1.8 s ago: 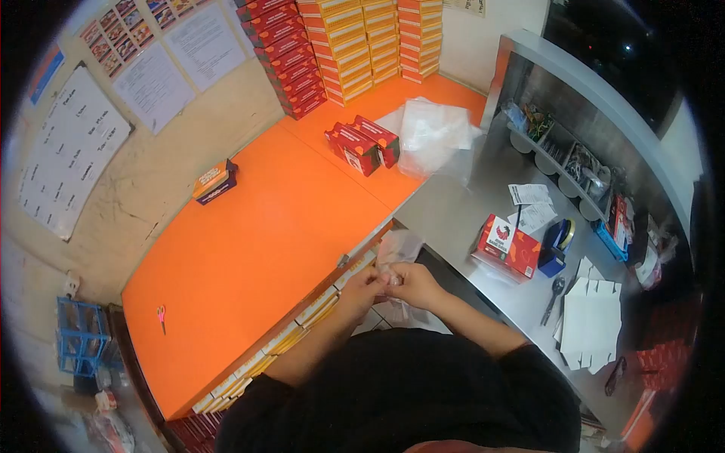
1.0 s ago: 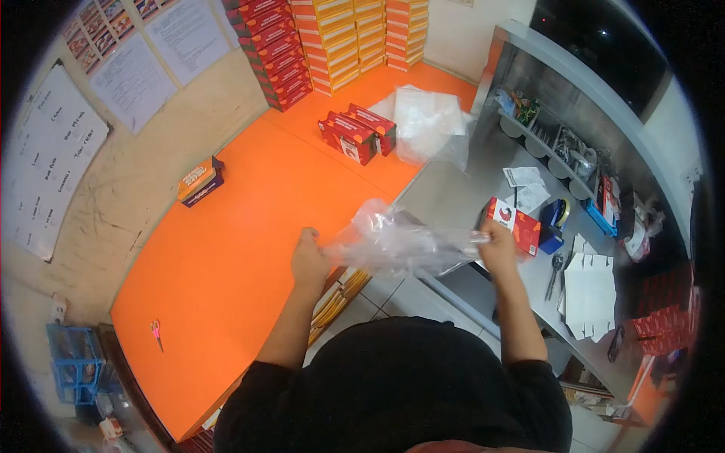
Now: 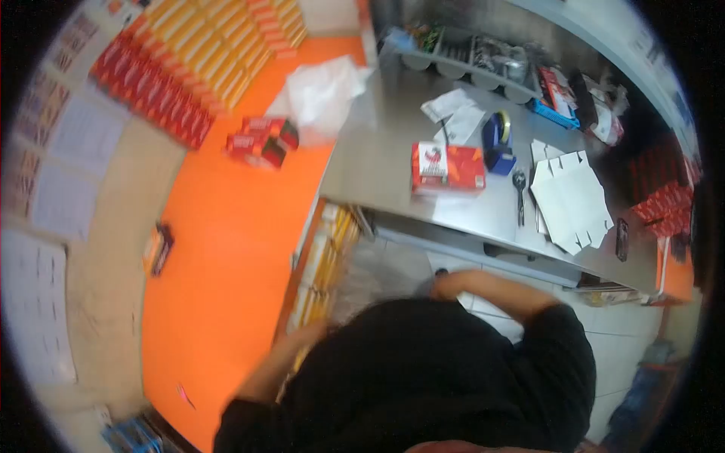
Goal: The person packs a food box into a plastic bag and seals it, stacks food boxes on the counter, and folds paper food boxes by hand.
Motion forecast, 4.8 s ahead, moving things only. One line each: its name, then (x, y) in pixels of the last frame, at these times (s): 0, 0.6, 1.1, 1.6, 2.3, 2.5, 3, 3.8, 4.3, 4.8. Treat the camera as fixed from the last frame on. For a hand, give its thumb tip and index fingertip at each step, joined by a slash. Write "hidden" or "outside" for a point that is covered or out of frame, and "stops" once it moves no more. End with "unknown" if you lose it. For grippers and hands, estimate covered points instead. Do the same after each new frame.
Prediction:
clear plastic bag: (379, 277) (397, 211) (332, 225) (332, 200) (386, 187) (416, 181) (456, 167) (427, 42) (423, 86) (426, 80)
red printed food box: (447, 168) (446, 173) (415, 256) (362, 200) (387, 189) (377, 192) (413, 184) (411, 148) (392, 151) (392, 151)
left hand: (335, 289)/(332, 275) (414, 183)/(405, 181) (388, 200)/(386, 190) (414, 248)/(430, 218) (280, 154)/(313, 118) (420, 173)/(423, 163) (467, 184)/(458, 157) (343, 42)/(350, 31) (326, 49)/(332, 51) (348, 42)/(348, 46)
right hand: (429, 300)/(418, 294) (473, 163)/(465, 167) (444, 255)/(442, 242) (398, 237)/(402, 214) (434, 182)/(421, 163) (428, 175)/(418, 171) (451, 177)/(441, 170) (492, 62)/(508, 49) (525, 53)/(526, 50) (536, 49)/(536, 49)

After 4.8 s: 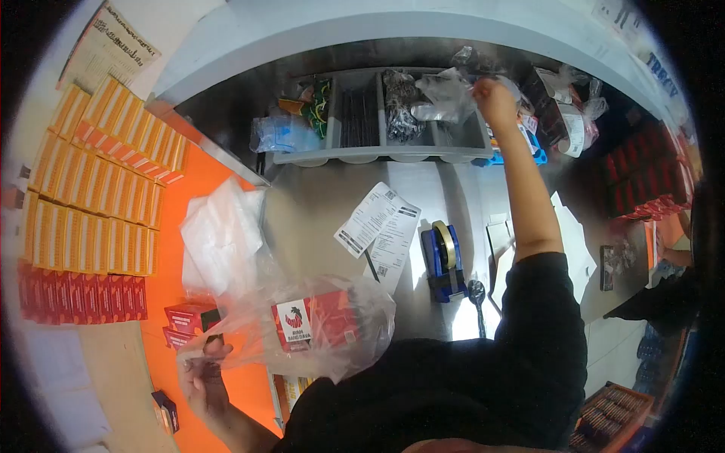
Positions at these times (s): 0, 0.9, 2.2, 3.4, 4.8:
clear plastic bag: (312, 326) (284, 389) (330, 401) (337, 369) (332, 344)
red printed food box: (315, 320) (315, 320) hidden (331, 332) (359, 340)
left hand: (193, 384)/(195, 342) (221, 450)/(211, 409) (333, 364)/(333, 343) (335, 358)/(337, 349) (338, 345)/(339, 334)
right hand: (478, 89)/(479, 89) (325, 382)/(329, 371) (330, 404)/(313, 386) (353, 345)/(359, 338) (460, 136)/(459, 134)

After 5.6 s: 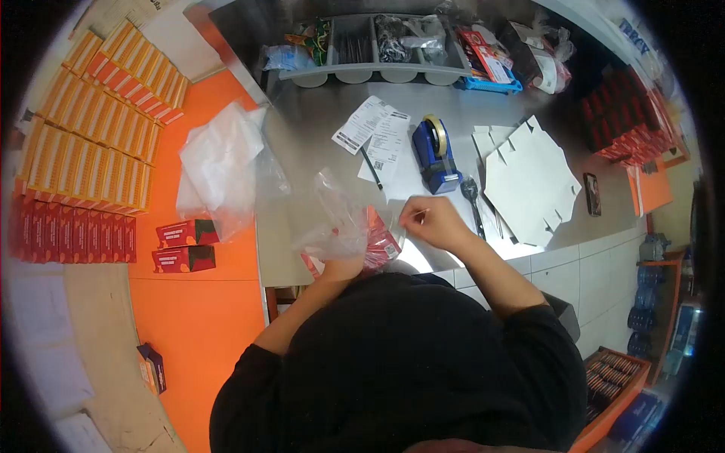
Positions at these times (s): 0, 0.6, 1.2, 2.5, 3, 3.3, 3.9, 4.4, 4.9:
clear plastic bag: (346, 230) (363, 233) (354, 227) (354, 206) (369, 214) (337, 241) (349, 255) (355, 254) (312, 278)
red printed food box: (357, 241) (365, 243) (372, 231) (362, 236) (362, 236) (362, 236) (362, 236) (362, 236) (339, 263)
black wrapped plastic spoon: (473, 204) (473, 204) (473, 204) (492, 202) (408, 180) (495, 174) hidden hidden hidden
thin white cable tie: (417, 213) (406, 230) hidden hidden (313, 190) stops
left hand: (360, 235)/(354, 220) (377, 231)/(375, 213) (371, 222)/(371, 210) (318, 187)/(324, 164) (358, 231)/(350, 206) (264, 207)/(280, 191) (259, 251)/(259, 201) (273, 281)/(277, 232) (226, 339)/(222, 221)
right hand: (404, 223)/(404, 221) (409, 242)/(412, 233) (391, 247)/(390, 196) (494, 225)/(499, 211) (395, 222)/(401, 198) (471, 222)/(468, 211) (363, 283)/(366, 276) (350, 289)/(353, 285) (436, 348)/(439, 312)

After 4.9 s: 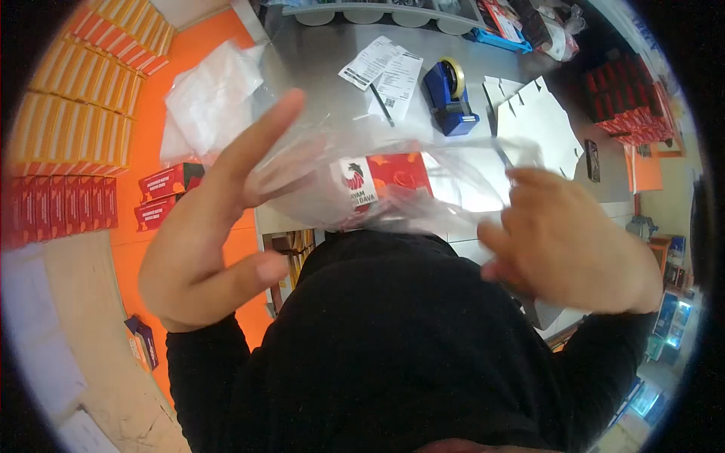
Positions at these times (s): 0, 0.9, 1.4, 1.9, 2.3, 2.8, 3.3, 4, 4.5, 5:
clear plastic bag: (385, 181) (412, 202) (424, 215) (325, 176) (336, 195) (296, 192) (296, 185) (356, 190) (403, 195) (401, 176)
red printed food box: (383, 183) (413, 177) (433, 195) (298, 149) (319, 158) (315, 181) (313, 181) (367, 175) (390, 175) (395, 177)
thin white cable tie: (318, 126) (318, 126) (318, 126) (318, 126) (318, 126) (321, 123) (342, 134) (402, 163) (397, 171) (393, 178)
left hand: (276, 272)/(256, 101) (409, 199)/(415, 181) (451, 204)/(452, 190) (362, 158)/(360, 157) (369, 171)/(369, 169) (302, 165)/(295, 164) (321, 167)/(312, 149) (386, 190)/(393, 164) (399, 203)/(404, 195) (385, 186)/(392, 182)
right hand: (503, 279)/(505, 237) (417, 211)/(408, 187) (387, 188)/(377, 185) (394, 131)/(388, 120) (371, 165)/(380, 162) (328, 114)/(330, 109) (342, 131)/(344, 126) (407, 187)/(403, 167) (414, 209)/(409, 197) (401, 182)/(399, 166)

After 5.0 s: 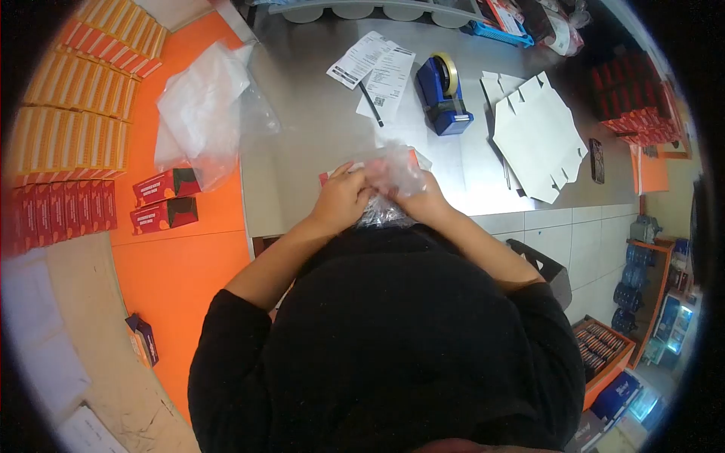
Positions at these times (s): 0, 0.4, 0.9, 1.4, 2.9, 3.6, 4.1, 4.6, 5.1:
clear plastic bag: (385, 181) (387, 175) (384, 171) (416, 194) (408, 197) (413, 194) (421, 197) stops
white paper receipt: (386, 84) (386, 84) (386, 84) (390, 80) (343, 193) (356, 205) (369, 210) stops
left hand: (369, 192)/(376, 187) (372, 186)/(374, 184) (374, 188)/(374, 184) (374, 93)/(366, 88) (329, 207)/(332, 173) (364, 253)/(371, 225) (447, 97)/(470, 135) (469, 128)/(467, 139) (431, 114)/(439, 95)
right hand: (383, 189)/(382, 172) (381, 195)/(381, 170) (381, 191)/(382, 161) (538, 249)/(494, 207) (455, 115)/(458, 119) (362, 167)/(377, 158) (466, 110)/(463, 113) (477, 178)/(475, 180) (517, 170)/(515, 178)

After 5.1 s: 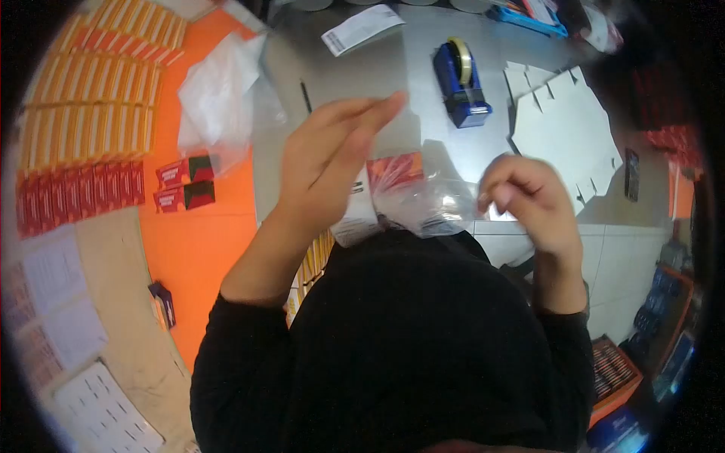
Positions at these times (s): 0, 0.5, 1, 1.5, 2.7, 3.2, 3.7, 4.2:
clear plastic bag: (421, 198) (416, 173) (409, 179) (419, 178) hidden hidden hidden hidden
left hand: (365, 130)/(390, 101) (335, 222)/(326, 203) (327, 214)/(328, 200) (308, 197)/(331, 179) unknown
right hand: (492, 193)/(490, 201) (381, 221)/(396, 213) (407, 227)/(410, 220) (428, 212)/(416, 189) unknown

